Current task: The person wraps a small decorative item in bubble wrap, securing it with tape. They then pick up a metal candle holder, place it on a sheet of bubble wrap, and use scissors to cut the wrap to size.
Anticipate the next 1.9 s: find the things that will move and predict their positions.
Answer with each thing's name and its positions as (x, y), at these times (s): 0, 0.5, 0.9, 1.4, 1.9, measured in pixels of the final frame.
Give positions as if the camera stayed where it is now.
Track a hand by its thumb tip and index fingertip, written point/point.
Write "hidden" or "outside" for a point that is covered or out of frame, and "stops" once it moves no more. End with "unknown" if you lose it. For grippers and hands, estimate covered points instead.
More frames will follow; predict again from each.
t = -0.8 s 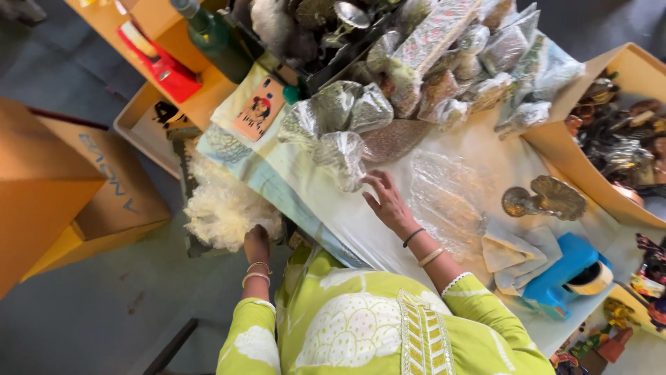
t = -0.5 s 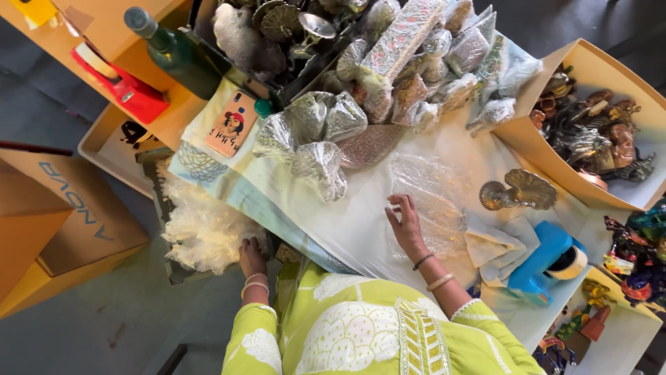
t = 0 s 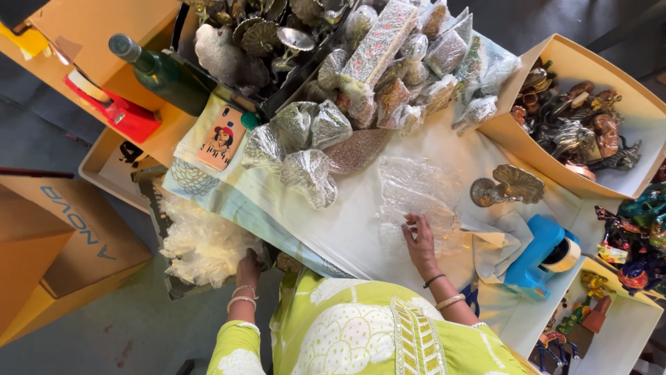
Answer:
left hand: (262, 258)/(258, 255) (262, 257)/(263, 258) (257, 257)/(260, 257) (271, 248)/(269, 247) (349, 218)/(344, 218)
right hand: (404, 226)/(407, 217) (414, 231)/(416, 221) (413, 231)/(415, 223) (408, 226)/(410, 218) (352, 227)/(356, 220)

